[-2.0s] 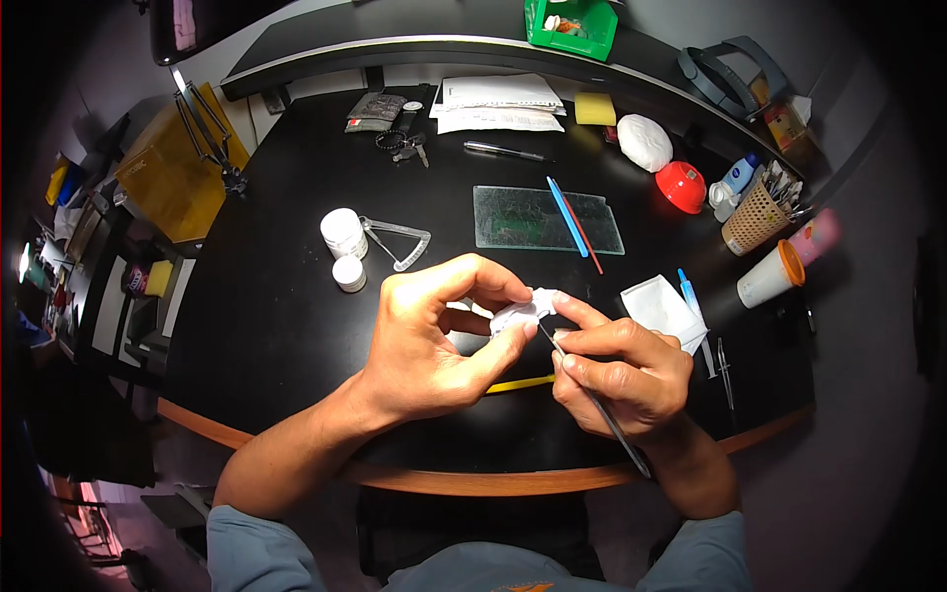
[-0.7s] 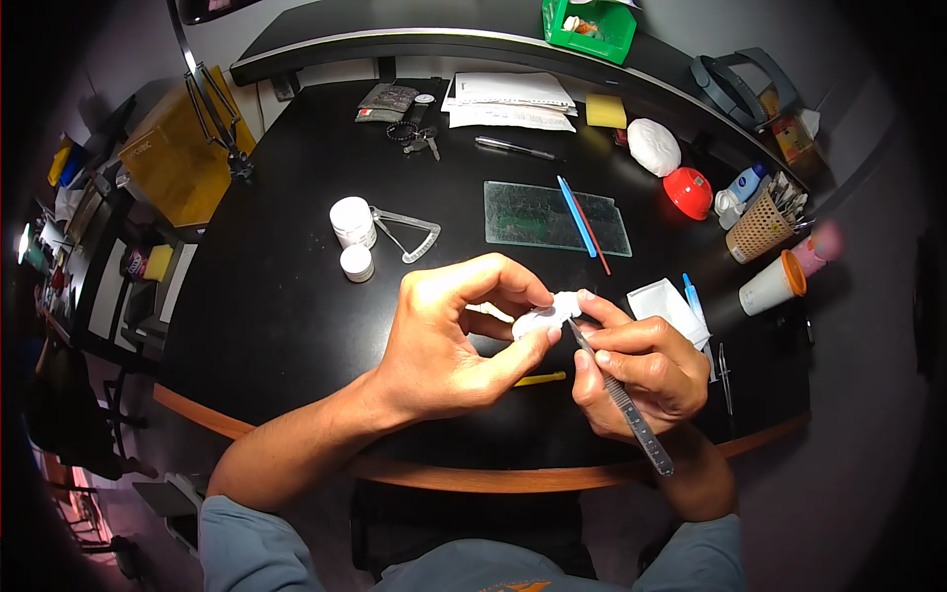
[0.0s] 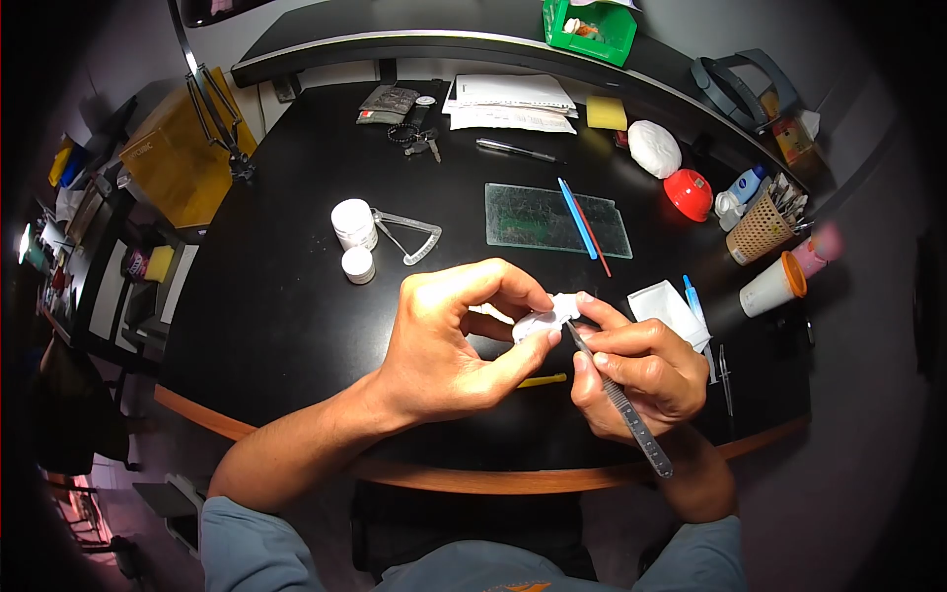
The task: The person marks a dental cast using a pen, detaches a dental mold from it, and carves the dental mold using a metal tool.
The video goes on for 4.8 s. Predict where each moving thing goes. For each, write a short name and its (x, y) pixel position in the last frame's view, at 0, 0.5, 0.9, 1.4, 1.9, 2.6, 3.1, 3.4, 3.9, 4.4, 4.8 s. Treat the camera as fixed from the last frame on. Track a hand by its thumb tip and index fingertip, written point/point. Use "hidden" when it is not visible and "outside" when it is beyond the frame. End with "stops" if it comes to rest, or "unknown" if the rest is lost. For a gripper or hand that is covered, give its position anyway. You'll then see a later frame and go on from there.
small white dental mold: (546, 317) (546, 318) (545, 318) (546, 318) (546, 318) (550, 308) (500, 281) (484, 272) (484, 263) (505, 278) (520, 305)
metal scalpel: (618, 400) (619, 399) (619, 400) (619, 400) (618, 399) (659, 378) (640, 351) (561, 386) (549, 396) (588, 335) (591, 331)
yellow toothbrush: (528, 382) (528, 382) (528, 382) (528, 382) (528, 382) (528, 382) (528, 382) (528, 382) (545, 400) (588, 325) (589, 320)
left hand: (549, 331)/(545, 307) (549, 333)/(542, 307) (549, 334)/(541, 307) (549, 336)/(543, 308) (549, 334)/(541, 307) (537, 313)/(533, 293) (486, 256)/(515, 241) (465, 240)/(494, 235) (489, 278)/(488, 237) (505, 306)/(513, 252) (519, 322)/(531, 258)
right hand: (573, 357)/(595, 363) (572, 357)/(592, 361) (571, 357)/(591, 360) (576, 356)/(595, 360) (572, 358)/(593, 364) (619, 330)/(631, 337) (629, 325)/(601, 323) (559, 363)/(540, 361) (549, 381)/(546, 365) (593, 332)/(579, 324) (583, 329)/(579, 326)

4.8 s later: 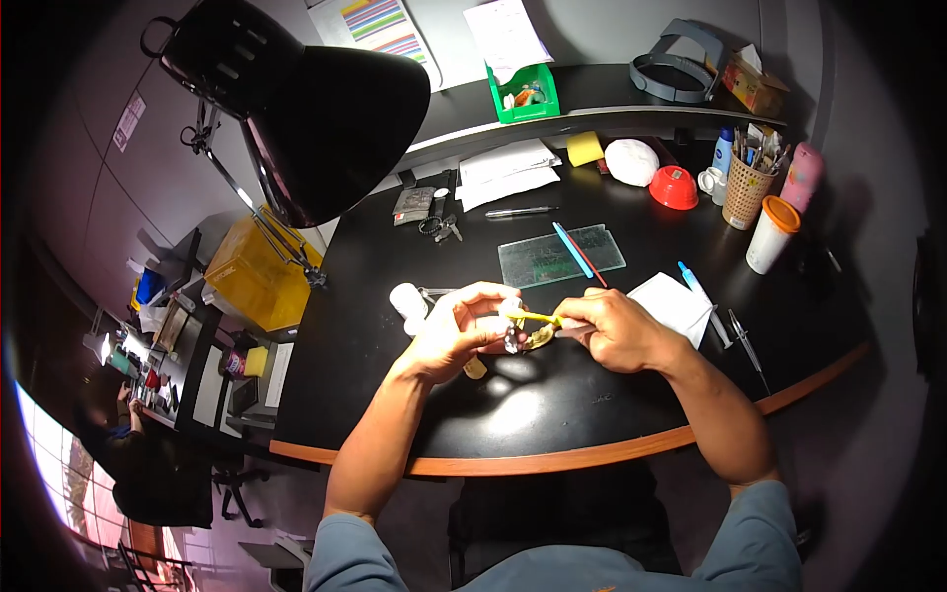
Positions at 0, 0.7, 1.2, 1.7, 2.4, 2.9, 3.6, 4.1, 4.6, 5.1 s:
small white dental mold: (512, 323) (484, 293) (492, 305) (518, 328) (517, 332) (526, 341) stops
metal scalpel: (580, 330) (560, 369) (568, 379) (586, 332) (582, 335) (573, 339) (583, 358) stops
yellow toothbrush: (550, 318) (549, 361) stops
left hand: (508, 333)/(516, 291) (488, 300)/(480, 270) (497, 321)/(486, 283) (525, 343)/(519, 301) (523, 346)/(523, 304) (520, 346)/(531, 314) (520, 348)/(539, 326) (521, 352)/(541, 324) (530, 356)/(537, 324) (530, 364)/(533, 328)
right hand: (572, 330)/(570, 329) (584, 364)/(573, 357) (567, 384)/(565, 360) (594, 306)/(577, 332) (549, 333)/(560, 320) (537, 343)/(542, 321) (544, 350)/(550, 343) (551, 352)/(553, 345) stops

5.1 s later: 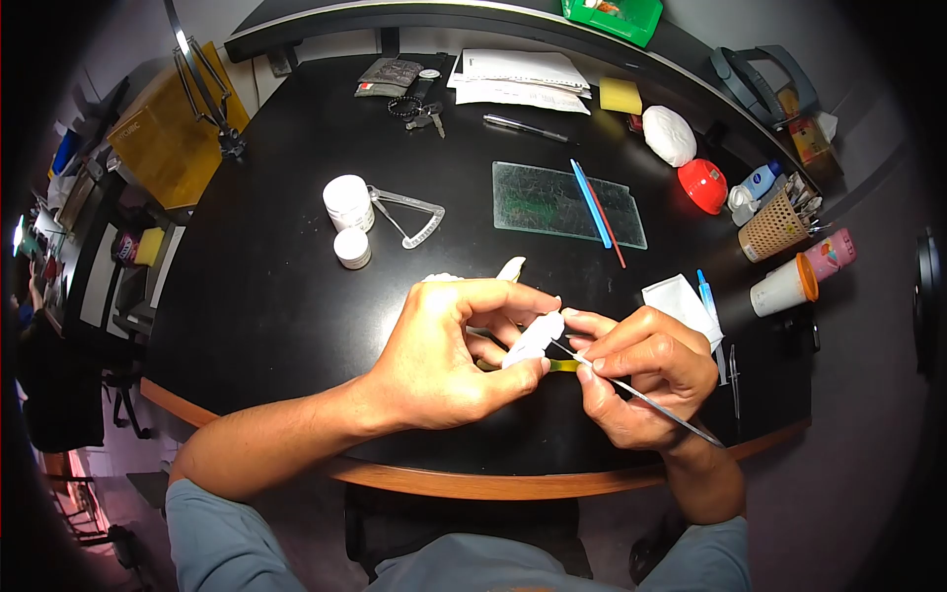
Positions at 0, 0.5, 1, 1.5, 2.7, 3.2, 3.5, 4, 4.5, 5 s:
left hand: (539, 368)/(552, 310) (530, 359)/(547, 308) (530, 353)/(549, 297) (521, 352)/(542, 300) (523, 351)/(547, 298) (523, 353)/(548, 300) (537, 353)/(560, 304) (539, 351)/(559, 306) (548, 339)/(574, 314) (532, 356)/(549, 307)
right hand: (584, 365)/(598, 368) (581, 365)/(589, 360) (584, 361)/(594, 358) (573, 360)/(579, 355) (575, 362)/(581, 358) (576, 364)/(584, 358) (585, 362)/(592, 361) (592, 360)/(601, 361) (588, 356)/(600, 359) (585, 363)/(593, 365)

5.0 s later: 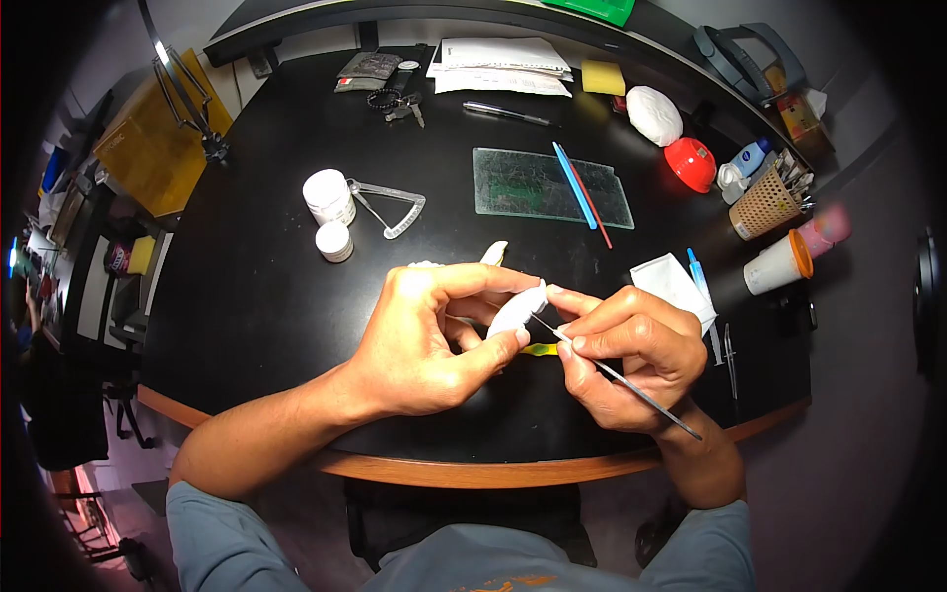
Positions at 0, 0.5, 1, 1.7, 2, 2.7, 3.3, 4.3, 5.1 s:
small white dental mold: (516, 311) (512, 317) (513, 318) (513, 323) (513, 322) (515, 323) (525, 311) (527, 329) (526, 317)
left hand: (515, 340)/(530, 289) (517, 343)/(530, 287) (520, 345)/(530, 290) (519, 348)/(532, 294) (516, 348)/(534, 291) (518, 352)/(532, 293) (513, 330)/(538, 287) (513, 320)/(549, 307) (525, 317)/(543, 292)

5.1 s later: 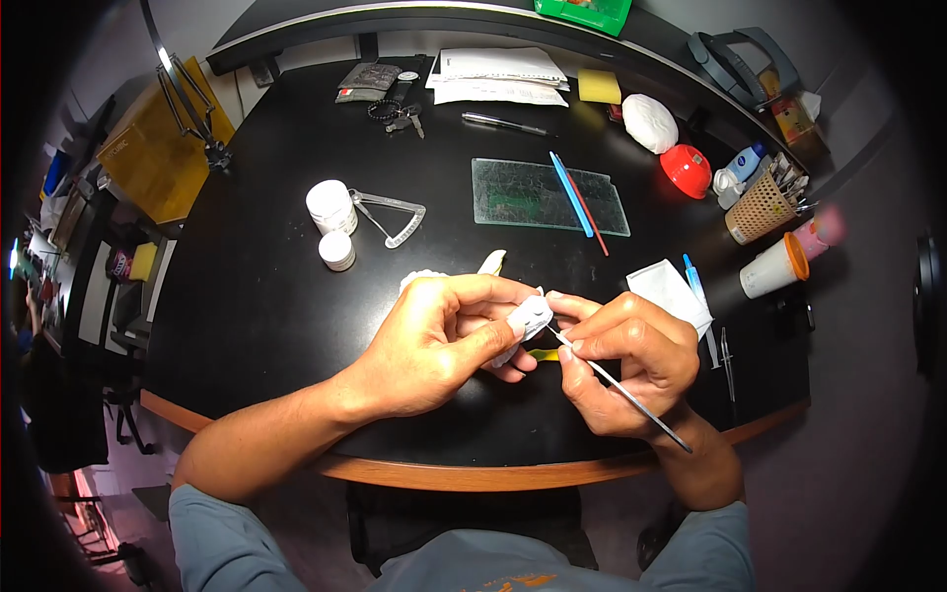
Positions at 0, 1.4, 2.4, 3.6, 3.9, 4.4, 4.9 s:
left hand: (523, 323)/(540, 299) (527, 344)/(537, 307) stops

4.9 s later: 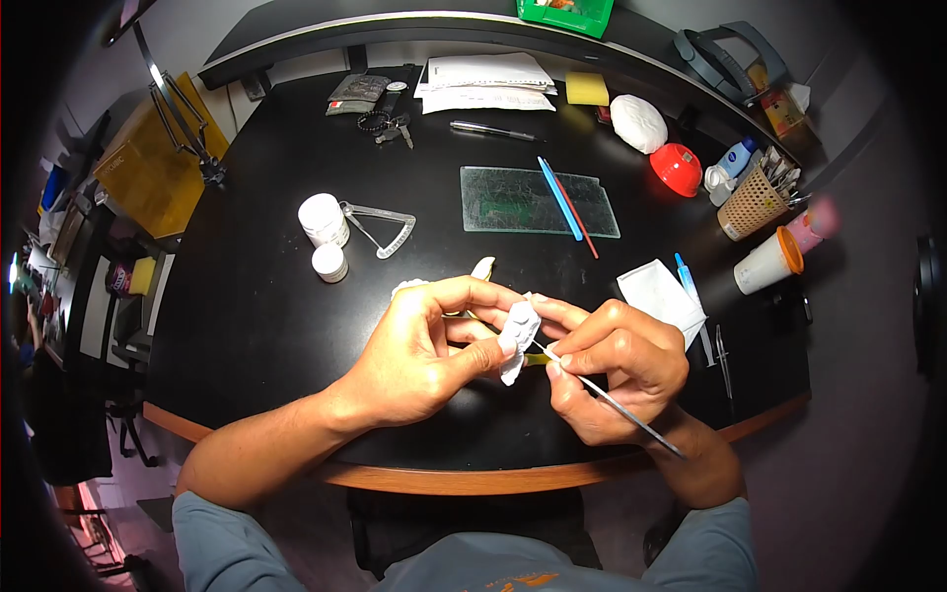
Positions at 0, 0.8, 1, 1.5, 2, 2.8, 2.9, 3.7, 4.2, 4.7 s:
left hand: (509, 350)/(521, 306) (517, 365)/(516, 306) stops

